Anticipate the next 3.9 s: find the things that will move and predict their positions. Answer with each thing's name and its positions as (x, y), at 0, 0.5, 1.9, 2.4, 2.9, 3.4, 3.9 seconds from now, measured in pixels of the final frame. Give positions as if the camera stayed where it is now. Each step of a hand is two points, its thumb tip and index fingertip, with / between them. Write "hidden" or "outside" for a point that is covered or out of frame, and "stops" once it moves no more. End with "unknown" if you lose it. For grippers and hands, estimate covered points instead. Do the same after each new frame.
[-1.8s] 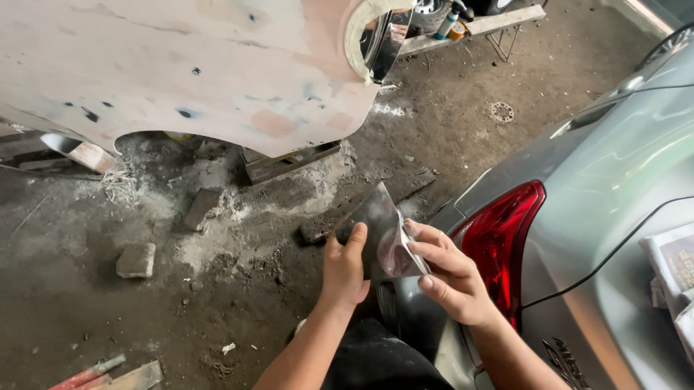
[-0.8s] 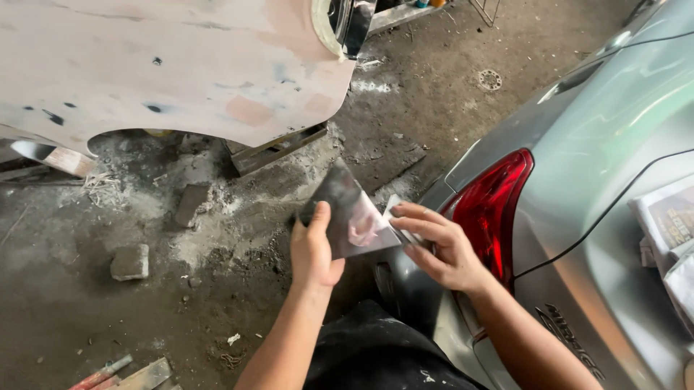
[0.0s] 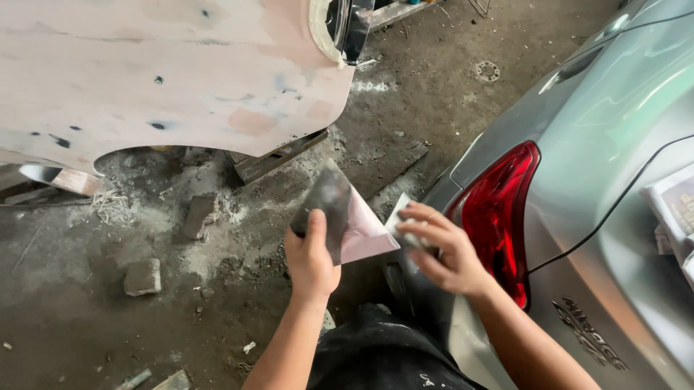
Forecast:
large metal spreader with pink filler: (343, 218) (346, 177) (443, 26) outside outside outside (427, 13)
small metal spreader: (406, 223) (384, 216) (474, 14) outside outside outside outside
left hand: (319, 213)/(328, 202) (343, 188)/(344, 169) (435, 12)/(441, 12) outside outside outside (428, 13)/(412, 18)
right hand: (412, 257)/(397, 230) (387, 254)/(373, 231) (473, 33)/(472, 12) outside outside outside outside

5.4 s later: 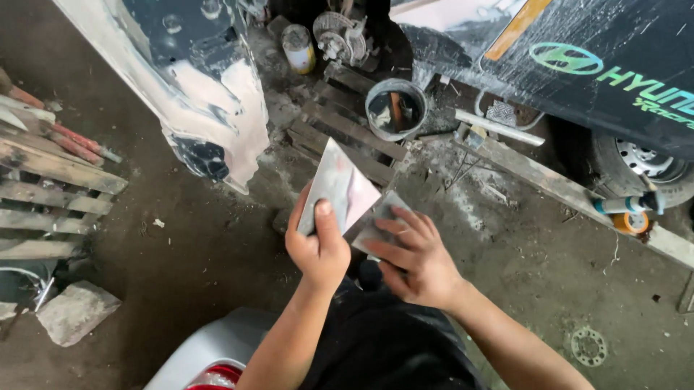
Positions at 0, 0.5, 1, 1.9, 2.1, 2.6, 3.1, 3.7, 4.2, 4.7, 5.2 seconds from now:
large metal spreader with pink filler: (338, 192) (361, 205) (382, 202) (387, 209) (392, 191) (428, 158) (455, 28) (457, 43) outside outside outside
small metal spreader: (383, 225) (427, 194) (424, 233) (431, 221) (467, 191) (471, 184) (475, 57) (518, 34) outside outside outside
left hand: (328, 199)/(329, 182) (349, 208)/(350, 194) (366, 202)/(364, 184) (361, 194)/(368, 184) (376, 193)/(380, 180) (413, 163)/(411, 149) (432, 33)/(435, 26) (444, 27)/(448, 27) outside outside outside
right hand: (388, 259)/(371, 236) (421, 238)/(408, 207) (422, 279)/(409, 254) (441, 260)/(427, 231) (456, 237)/(443, 205) (470, 229)/(458, 203) (467, 96)/(465, 65) (515, 63)/(512, 35) outside outside outside

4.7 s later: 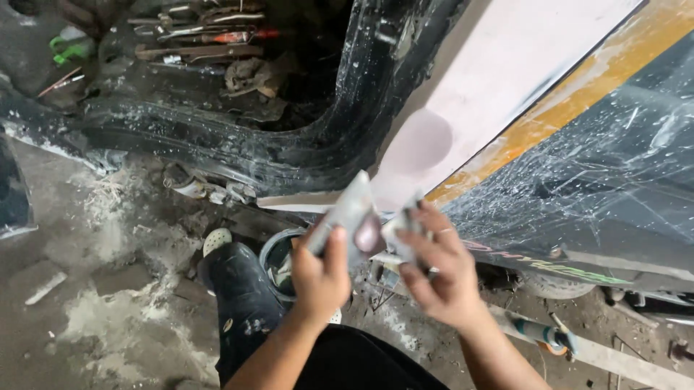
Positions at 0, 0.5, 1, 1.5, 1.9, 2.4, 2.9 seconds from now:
large metal spreader with pink filler: (352, 222) (355, 245) (349, 229) (352, 215) (273, 217) (217, 185) (187, 155)
small metal spreader: (404, 232) (370, 259) (367, 254) (365, 244) (349, 230) (241, 211) (302, 201)
left hand: (338, 232)/(343, 218) (334, 236)/(342, 222) (343, 245)/(342, 223) (332, 210)/(334, 196) (250, 225)/(259, 222) (194, 217)/(189, 197) (150, 163)/(174, 150)
right hand: (400, 272)/(391, 238) (382, 299)/(370, 271) (366, 268)/(354, 244) (372, 271)/(357, 252) (364, 258)/(349, 233) (231, 257)/(238, 211) (297, 228)/(302, 192)

